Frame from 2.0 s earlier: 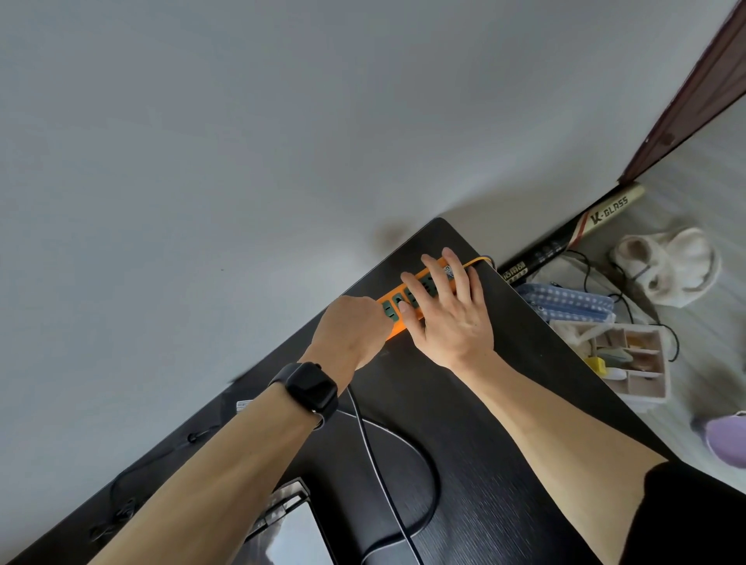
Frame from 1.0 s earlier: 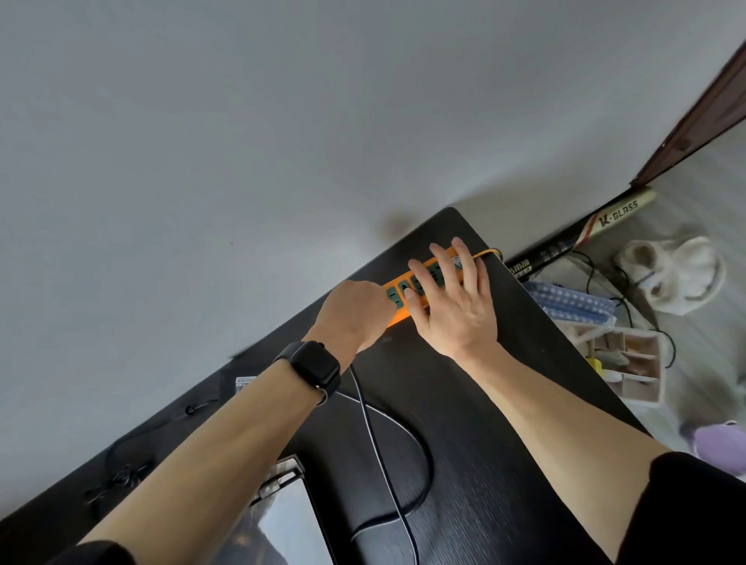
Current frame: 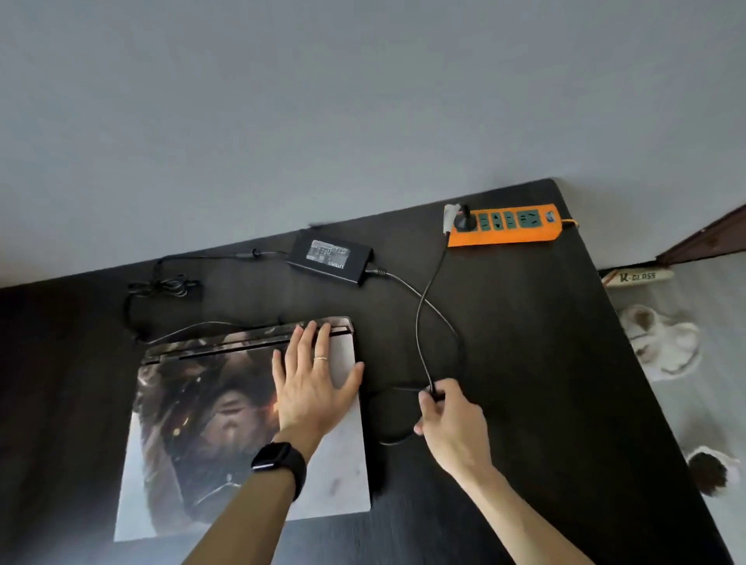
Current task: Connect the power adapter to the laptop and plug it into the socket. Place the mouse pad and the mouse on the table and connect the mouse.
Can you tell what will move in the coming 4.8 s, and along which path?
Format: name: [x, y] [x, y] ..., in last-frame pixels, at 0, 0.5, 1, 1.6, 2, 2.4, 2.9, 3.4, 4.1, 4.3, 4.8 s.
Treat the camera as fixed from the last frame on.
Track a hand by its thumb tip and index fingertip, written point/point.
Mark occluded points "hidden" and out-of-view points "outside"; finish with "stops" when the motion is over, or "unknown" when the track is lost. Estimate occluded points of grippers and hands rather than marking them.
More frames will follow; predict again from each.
black power adapter cord with plug: [420, 320] [372, 222] [401, 254] stops
left hand: [356, 364]/[324, 328] [348, 362]/[320, 330] [349, 361]/[321, 328] [327, 458]/[312, 416] outside outside unknown
right hand: [421, 395]/[425, 400] [375, 304]/[389, 260] [383, 349]/[376, 323] [408, 424]/[387, 404] outside outside unknown

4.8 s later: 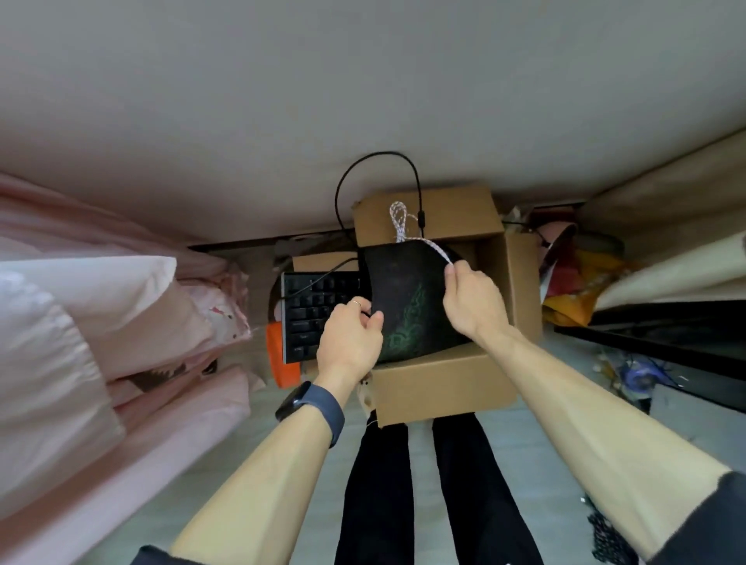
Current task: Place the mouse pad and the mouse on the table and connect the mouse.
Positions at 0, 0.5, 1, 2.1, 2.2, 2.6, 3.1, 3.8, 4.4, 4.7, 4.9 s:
black mouse pad with green pattern: [408, 301] [445, 310] outside hidden hidden outside outside outside outside outside outside
white wired mouse: [515, 333] [593, 371] outside outside outside outside outside outside outside stops
left hand: [377, 308]/[371, 307] [474, 366]/[481, 367] unknown
right hand: [452, 264]/[454, 283] outside unknown

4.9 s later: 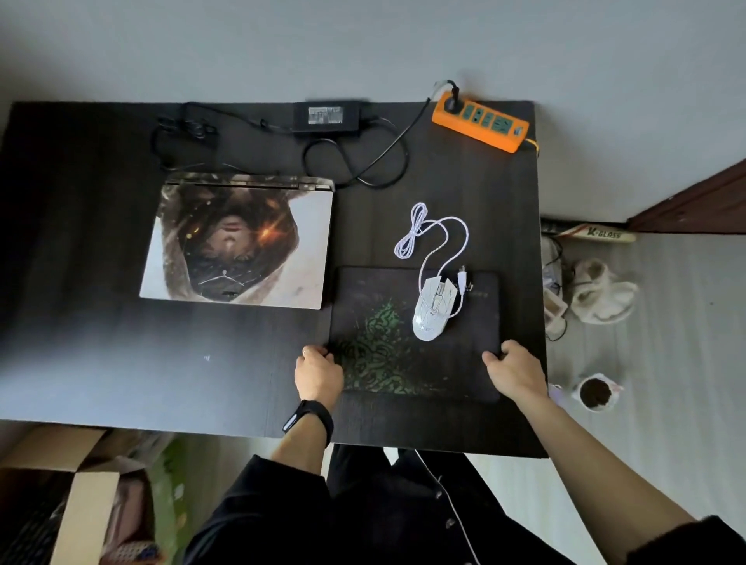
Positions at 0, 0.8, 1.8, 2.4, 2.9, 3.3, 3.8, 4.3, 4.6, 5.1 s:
black mouse pad with green pattern: [415, 333] [427, 351] stops
white wired mouse: [435, 309] [435, 309] [425, 356] [445, 378] [441, 382] [439, 380] [440, 381] [440, 364] [436, 370] [437, 373]
left hand: [327, 357]/[321, 357] [350, 374]/[336, 367] [445, 376]/[405, 358] [432, 295]/[423, 279] [425, 298]/[418, 289] [391, 292]/[387, 289] [361, 300]/[356, 294] [337, 256]/[313, 229] [331, 248]/[323, 212] [334, 258]/[326, 212]
right hand: [487, 351]/[498, 359] [504, 362]/[521, 358] [499, 242]/[501, 252] [445, 299]/[439, 289] [414, 297]/[407, 284] [412, 309]/[409, 305] [403, 307]/[416, 312] [382, 274]/[376, 279] [382, 270]/[377, 275] [362, 253]/[354, 261]

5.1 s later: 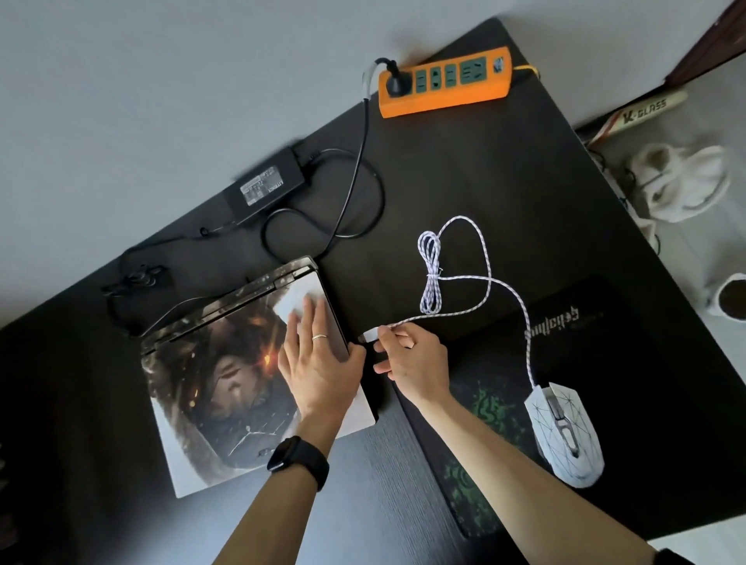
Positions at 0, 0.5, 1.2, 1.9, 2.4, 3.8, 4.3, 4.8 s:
black mouse pad with green pattern: [542, 402] [542, 402] [542, 402] [542, 402] [528, 402] [545, 403] [557, 416] [559, 423]
white wired mouse: [564, 435] [555, 430] [548, 426] [550, 436] [514, 426] [557, 430] [557, 430] [560, 422]
left hand: [355, 348]/[317, 299] [341, 342]/[314, 302] [329, 342]/[315, 306] [424, 370]/[414, 333] [420, 463]/[392, 424] [487, 480]/[426, 446] [512, 497]/[449, 447] [511, 503]/[449, 452]
right hand: [384, 327]/[380, 342] [369, 325]/[368, 340] [364, 329]/[364, 350] [528, 418]/[562, 387] [501, 465]/[544, 425] [693, 406]/[698, 395] [567, 478]/[607, 406] [550, 465]/[601, 430]

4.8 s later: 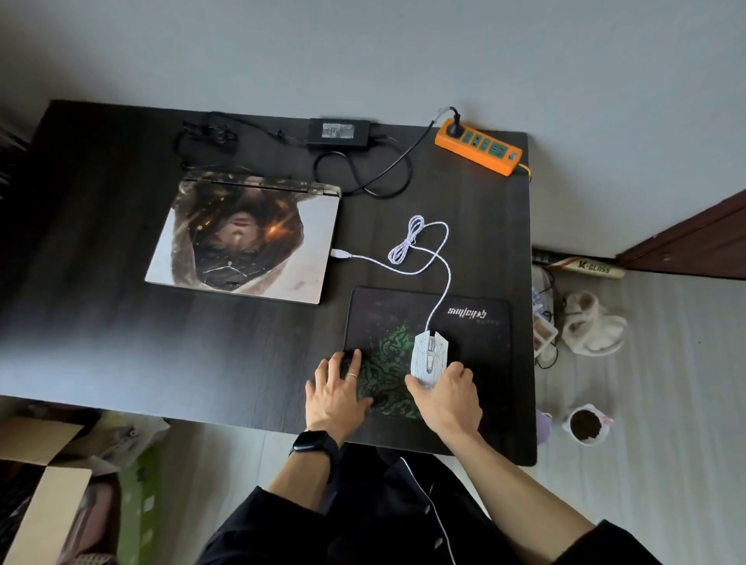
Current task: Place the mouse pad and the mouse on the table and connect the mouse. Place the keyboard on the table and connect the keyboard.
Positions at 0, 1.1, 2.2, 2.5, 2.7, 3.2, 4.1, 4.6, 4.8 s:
left hand: [371, 394]/[353, 346] [364, 406]/[355, 362] outside outside outside outside outside outside outside
right hand: [409, 375]/[449, 376] [410, 396]/[449, 395] outside outside outside outside outside outside outside

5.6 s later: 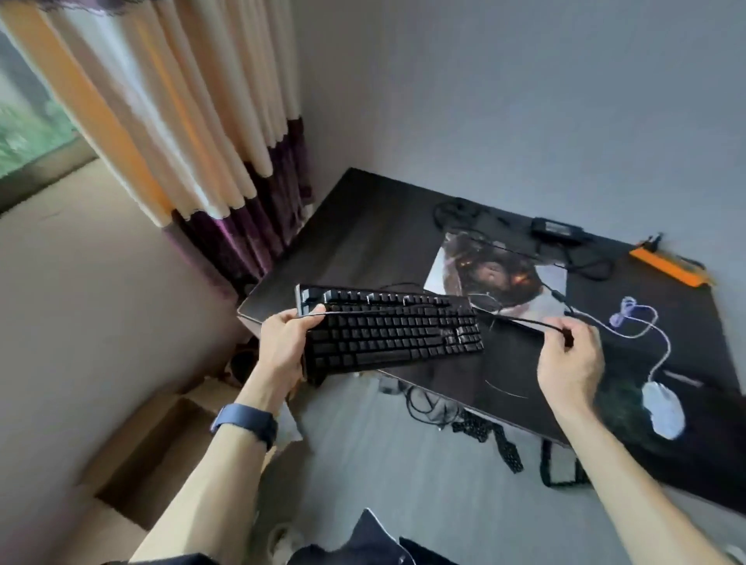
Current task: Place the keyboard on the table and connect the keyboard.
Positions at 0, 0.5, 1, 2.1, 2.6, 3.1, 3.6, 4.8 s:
black wired keyboard: [390, 330] [470, 369] [469, 344] [483, 347] [500, 354] [502, 355] [510, 344] [455, 299]
left hand: [327, 312]/[328, 318] [402, 335]/[399, 336] [401, 317]/[403, 313] [418, 306]/[415, 307] [420, 307]/[413, 310] [420, 327]/[409, 324] [421, 284]/[394, 272] [335, 224]/[327, 222]
right hand: [554, 325]/[547, 324] [616, 362]/[611, 356] [582, 286]/[576, 287] [584, 255]/[577, 258] [575, 254]/[571, 252] [555, 255]/[549, 253] [518, 253]/[513, 254] [417, 178]/[421, 171]

